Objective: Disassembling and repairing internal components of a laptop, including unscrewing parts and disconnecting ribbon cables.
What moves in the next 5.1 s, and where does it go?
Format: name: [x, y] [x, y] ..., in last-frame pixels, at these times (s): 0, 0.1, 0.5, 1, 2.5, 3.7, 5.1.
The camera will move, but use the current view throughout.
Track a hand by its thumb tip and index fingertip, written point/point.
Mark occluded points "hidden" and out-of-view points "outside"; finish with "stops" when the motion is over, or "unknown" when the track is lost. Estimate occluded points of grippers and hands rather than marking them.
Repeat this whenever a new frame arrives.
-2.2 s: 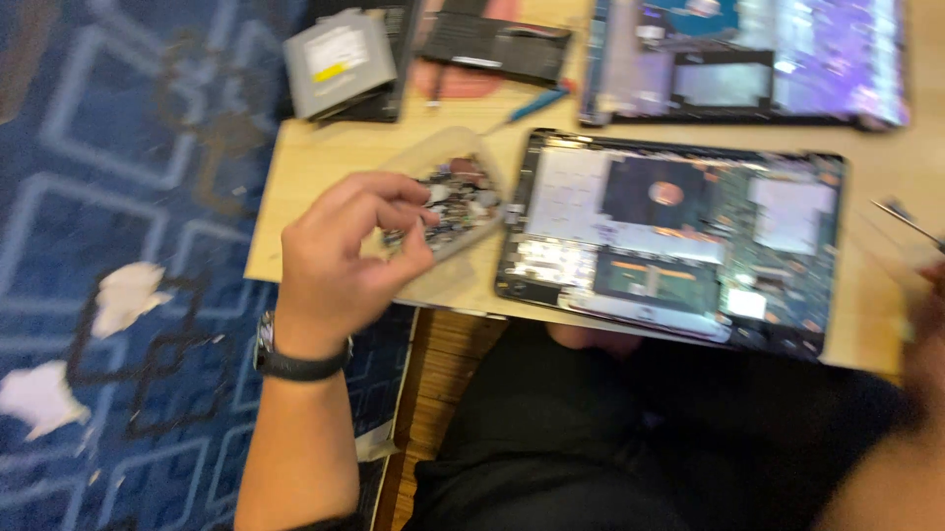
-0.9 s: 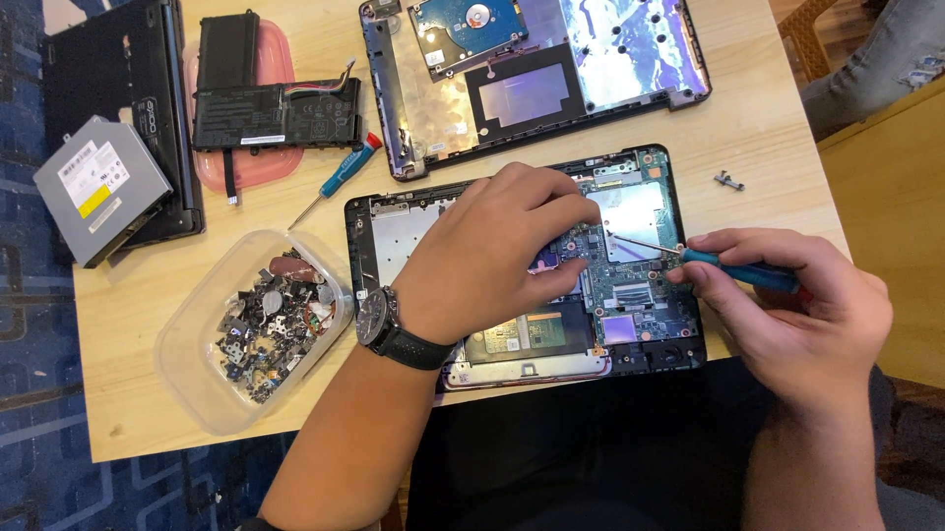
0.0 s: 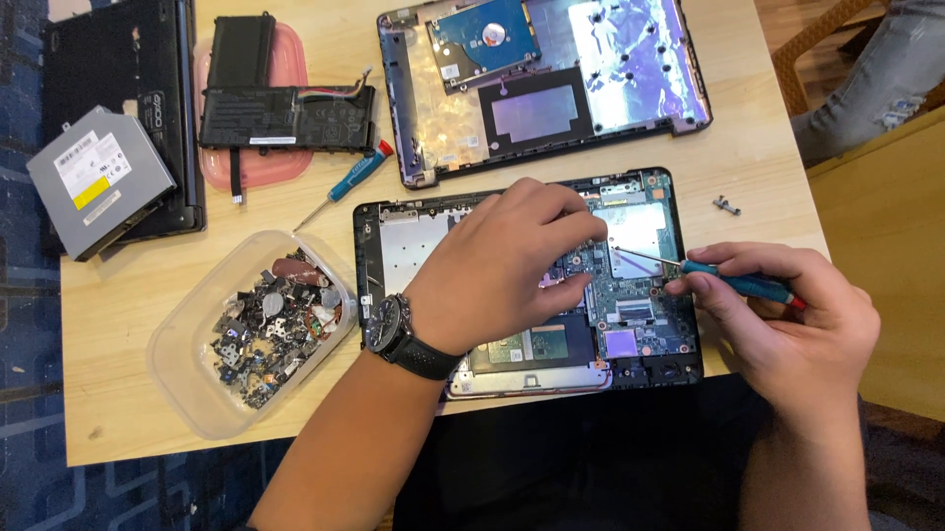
teal precision screwdriver with red cap: [727, 279] [726, 274] [727, 265] [729, 264] [717, 247] [746, 244] [767, 236]
left hand: [580, 280]/[591, 243] [581, 279]/[592, 243] [579, 280]/[586, 245] [577, 279]/[588, 244] [581, 276]/[604, 248] [577, 277]/[590, 242] [592, 286]/[610, 227]
right hand: [693, 275]/[718, 274] [693, 274]/[717, 274] [697, 261]/[718, 262] [700, 257]/[717, 260] [670, 255]/[693, 248] [710, 236]/[743, 235] [735, 220]/[769, 225]

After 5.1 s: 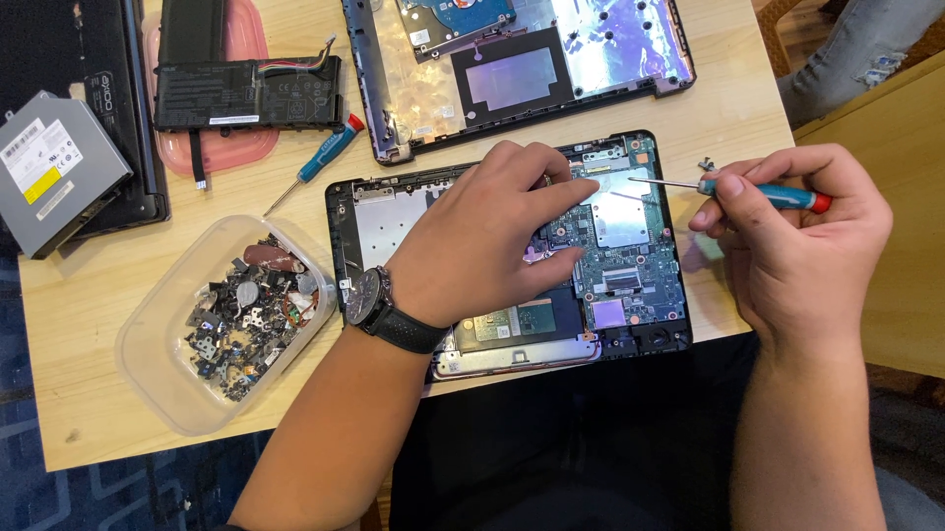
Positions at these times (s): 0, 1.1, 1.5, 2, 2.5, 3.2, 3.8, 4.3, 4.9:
teal precision screwdriver with red cap: [753, 193] [752, 190] [732, 195] [718, 196] [722, 197] [728, 203] [717, 209] [716, 209] [743, 198]
left hand: [576, 254]/[592, 192] [579, 244]/[595, 204] [580, 245]/[592, 180] [577, 244]/[598, 197] [582, 244]/[594, 192] [581, 245]/[594, 193] [576, 246]/[583, 216] stops
right hand: [720, 178]/[754, 181] [717, 178]/[748, 183] [697, 190]/[725, 188] [680, 187]/[701, 186] [685, 189]/[702, 189] [693, 190]/[710, 196] [679, 200]/[700, 202] [678, 201]/[699, 203] [711, 183]/[736, 192]

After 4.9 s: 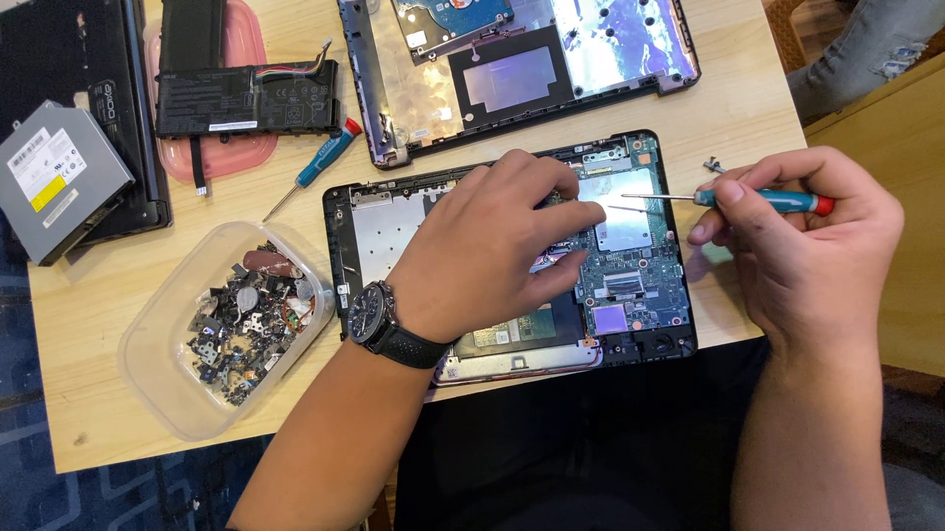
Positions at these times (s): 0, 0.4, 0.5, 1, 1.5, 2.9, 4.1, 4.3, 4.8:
teal precision screwdriver with red cap: [750, 199] [752, 199] [753, 199] [754, 202] [752, 198] [727, 214] [725, 222] [727, 224] [782, 199]
left hand: [578, 253]/[588, 221] [578, 255]/[587, 223] [577, 255]/[588, 219] [582, 251]/[607, 223] [613, 217]/[600, 222] [621, 242]/[613, 215] [618, 231]/[620, 222] [620, 230]/[620, 228] [613, 258]/[611, 206]
right hand: [717, 184]/[743, 192] [716, 184]/[744, 192] [717, 184]/[742, 192] [718, 186]/[742, 195] [719, 185]/[742, 193] [694, 237]/[723, 210] [698, 246]/[729, 209] [700, 244]/[729, 209] [749, 208]/[785, 175]

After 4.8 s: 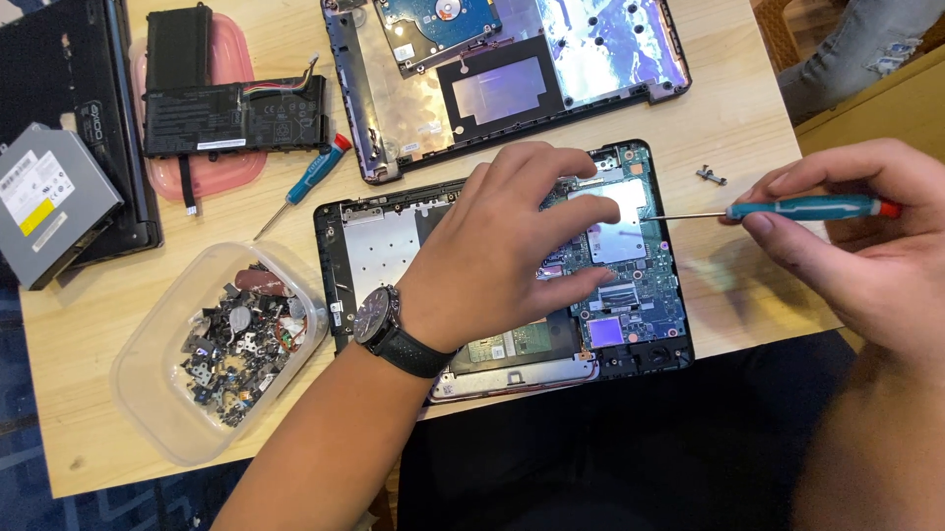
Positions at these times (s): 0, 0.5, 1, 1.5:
teal precision screwdriver with red cap: [775, 211] [754, 201] [748, 200] [694, 197]
right hand: [742, 220]/[777, 186] [721, 211]/[736, 183] [712, 211]/[730, 184] [665, 213]/[660, 188]

